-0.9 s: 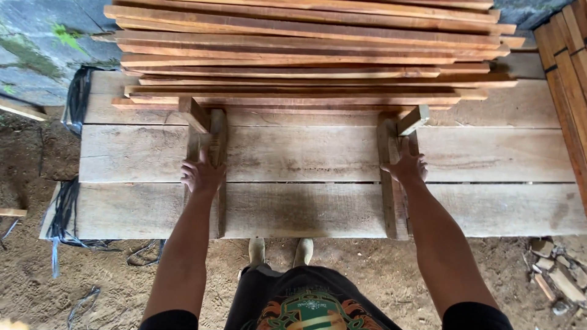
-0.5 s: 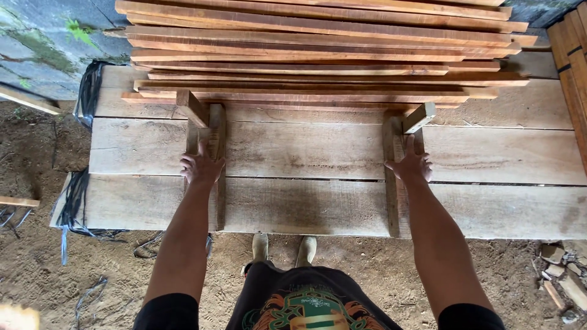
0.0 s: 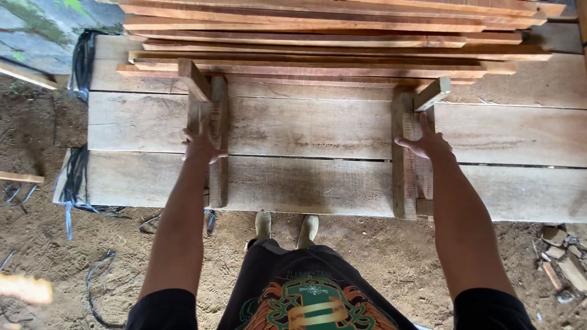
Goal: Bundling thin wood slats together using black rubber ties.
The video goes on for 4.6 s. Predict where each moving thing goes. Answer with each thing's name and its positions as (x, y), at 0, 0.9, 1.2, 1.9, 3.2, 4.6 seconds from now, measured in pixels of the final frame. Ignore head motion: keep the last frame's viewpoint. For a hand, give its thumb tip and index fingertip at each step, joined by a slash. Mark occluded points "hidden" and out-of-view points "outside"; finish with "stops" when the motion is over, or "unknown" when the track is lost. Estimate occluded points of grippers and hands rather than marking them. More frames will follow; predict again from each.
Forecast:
long thin wood slat: (314, 6) (314, 6) (314, 6) (314, 6) outside (311, 105)
wooden bundling rack with upright posts: (207, 138) (205, 139) (204, 139) (210, 149) stops
left hand: (232, 155)/(206, 120) (226, 155)/(205, 120) (226, 153)/(206, 121) (225, 113)/(221, 105) (255, 19)/(252, 1) (264, 109)/(255, 102)
right hand: (393, 139)/(423, 112) (393, 138)/(422, 114) (392, 137)/(421, 116) (362, 106)/(365, 97) (379, 34)/(388, 17) (363, 114)/(367, 109)

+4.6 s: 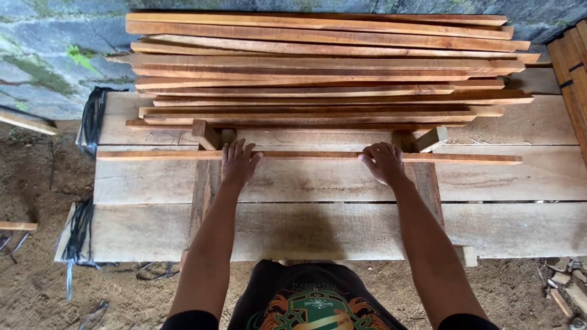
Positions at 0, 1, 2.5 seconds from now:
long thin wood slat: (310, 155) (308, 185) (308, 199)
left hand: (262, 154)/(253, 146) (244, 183)/(245, 178) (246, 192)/(244, 189)
right hand: (362, 157)/(365, 151) (368, 184)/(373, 177) (362, 198)/(367, 191)

